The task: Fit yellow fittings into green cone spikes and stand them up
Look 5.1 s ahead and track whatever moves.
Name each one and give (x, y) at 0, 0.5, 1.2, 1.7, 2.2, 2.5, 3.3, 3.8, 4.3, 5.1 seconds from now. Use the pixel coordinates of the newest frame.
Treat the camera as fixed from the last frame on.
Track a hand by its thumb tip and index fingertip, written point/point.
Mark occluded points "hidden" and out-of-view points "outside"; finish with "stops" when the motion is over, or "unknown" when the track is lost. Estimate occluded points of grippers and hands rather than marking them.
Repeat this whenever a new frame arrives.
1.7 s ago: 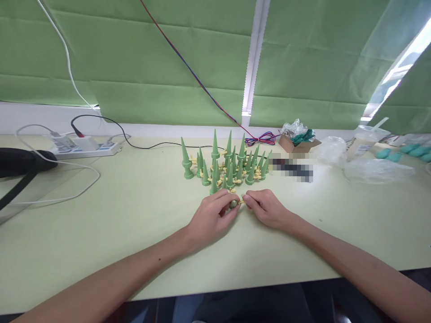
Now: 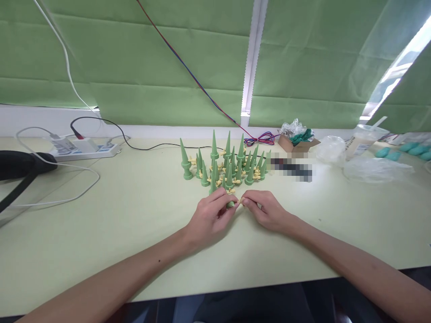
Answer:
green cone spike: (231, 204) (229, 199) (229, 202) (232, 208) (234, 212) (235, 213) (241, 216) (234, 209) (235, 205) hidden
green cone spike: (260, 204) (260, 204) (260, 204) (260, 204) (260, 204) (260, 204) (260, 204) (260, 204) (260, 204) (247, 199)
left hand: (234, 204)/(240, 205) (234, 201)/(236, 203) (235, 202)/(226, 215) (235, 208)/(240, 208) (234, 210)/(242, 211) (234, 210)/(242, 212) (236, 210)/(240, 215) (236, 208)/(238, 211) (243, 209)/(225, 217) (237, 210)/(238, 206)
right hand: (244, 200)/(248, 210) (243, 200)/(239, 202) (244, 202)/(244, 212) (244, 202)/(248, 213) (245, 204)/(246, 213) (245, 204)/(247, 214) (239, 199)/(254, 210) (239, 195)/(255, 206) (244, 201)/(244, 201) (247, 189)/(250, 194)

